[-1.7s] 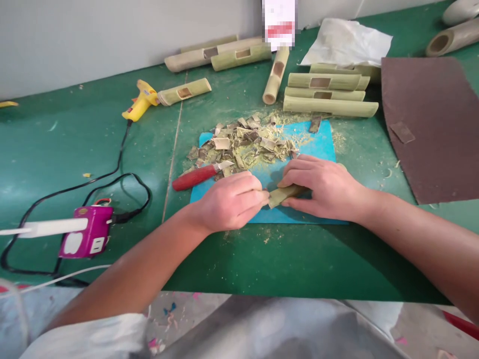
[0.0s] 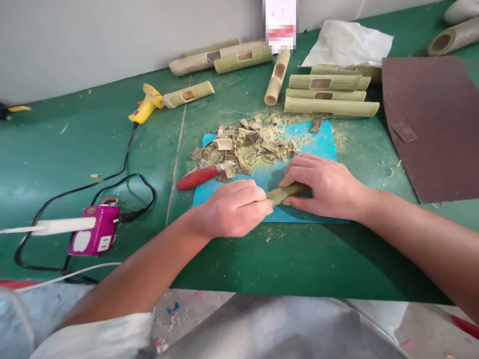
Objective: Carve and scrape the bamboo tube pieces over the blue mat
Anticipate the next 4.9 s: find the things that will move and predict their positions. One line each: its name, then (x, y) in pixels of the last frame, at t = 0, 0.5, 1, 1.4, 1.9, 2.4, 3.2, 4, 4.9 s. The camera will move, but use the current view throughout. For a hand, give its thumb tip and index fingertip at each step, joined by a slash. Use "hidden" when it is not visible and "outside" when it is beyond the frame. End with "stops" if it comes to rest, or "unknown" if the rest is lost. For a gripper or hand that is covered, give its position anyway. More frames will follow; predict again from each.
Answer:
left hand: (267, 205)/(270, 206) (268, 209)/(271, 203) (269, 205)/(273, 204) (263, 194)/(267, 194) (264, 192)/(269, 190) (265, 198)/(273, 196) (270, 201)/(277, 201) (270, 203)/(275, 205) (272, 204)/(274, 207)
right hand: (286, 198)/(289, 190) (286, 198)/(288, 190) (285, 198)/(288, 190) (286, 199)/(288, 191) (287, 196)/(281, 184) (288, 199)/(283, 189) (287, 200)/(286, 191) stops

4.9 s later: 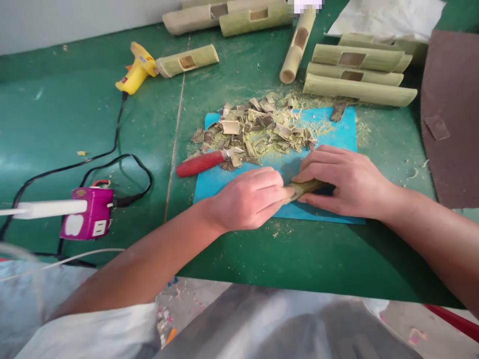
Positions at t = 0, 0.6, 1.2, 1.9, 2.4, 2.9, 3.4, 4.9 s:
left hand: (285, 201)/(286, 203) (284, 199)/(283, 202) (282, 200)/(286, 200) (280, 199)/(285, 200) (280, 198)/(287, 199) (279, 198)/(288, 198) (279, 198)/(283, 201) (283, 193)/(289, 194)

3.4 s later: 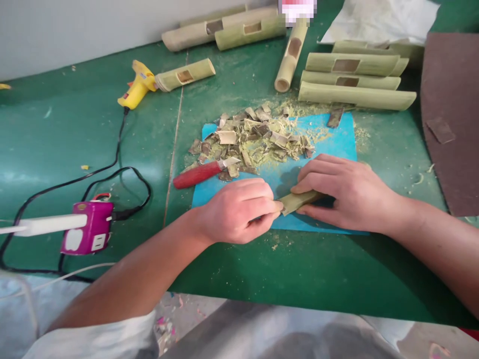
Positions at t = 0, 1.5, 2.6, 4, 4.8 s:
green bamboo tube: (308, 196) (311, 193) (308, 194) (316, 186) (307, 192)
small sandpaper piece: (280, 209) hidden (278, 203) (284, 198) hidden
left hand: (277, 209)/(282, 212) (281, 204)/(287, 204) (277, 203)/(280, 207) (281, 208)/(288, 199) (272, 177)/(278, 169)
right hand: (302, 206)/(301, 198) (302, 201)/(298, 193) (300, 202)/(298, 194) (322, 195)/(318, 177) (321, 209)/(330, 209)

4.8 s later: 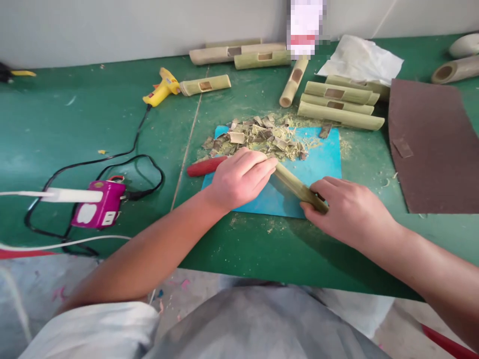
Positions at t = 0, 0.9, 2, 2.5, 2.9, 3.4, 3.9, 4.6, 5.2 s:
left hand: (272, 171)/(277, 165) (289, 175)/(287, 175) (291, 182)/(292, 181) (289, 175)/(286, 176) (285, 168)/(286, 166) (285, 172)/(288, 171) (286, 173)/(288, 172) (289, 178)/(291, 175) (286, 173)/(288, 172)
right hand: (309, 201)/(317, 202) (300, 195)/(314, 200) stops

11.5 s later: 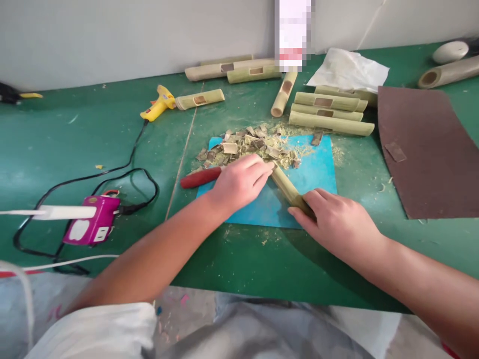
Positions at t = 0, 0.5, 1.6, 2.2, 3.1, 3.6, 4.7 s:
left hand: (275, 181)/(278, 180) (275, 181)/(277, 179) (274, 181)/(277, 177) (267, 172)/(273, 169) (273, 183)/(277, 180) (273, 186)/(278, 181) (274, 187)/(278, 182)

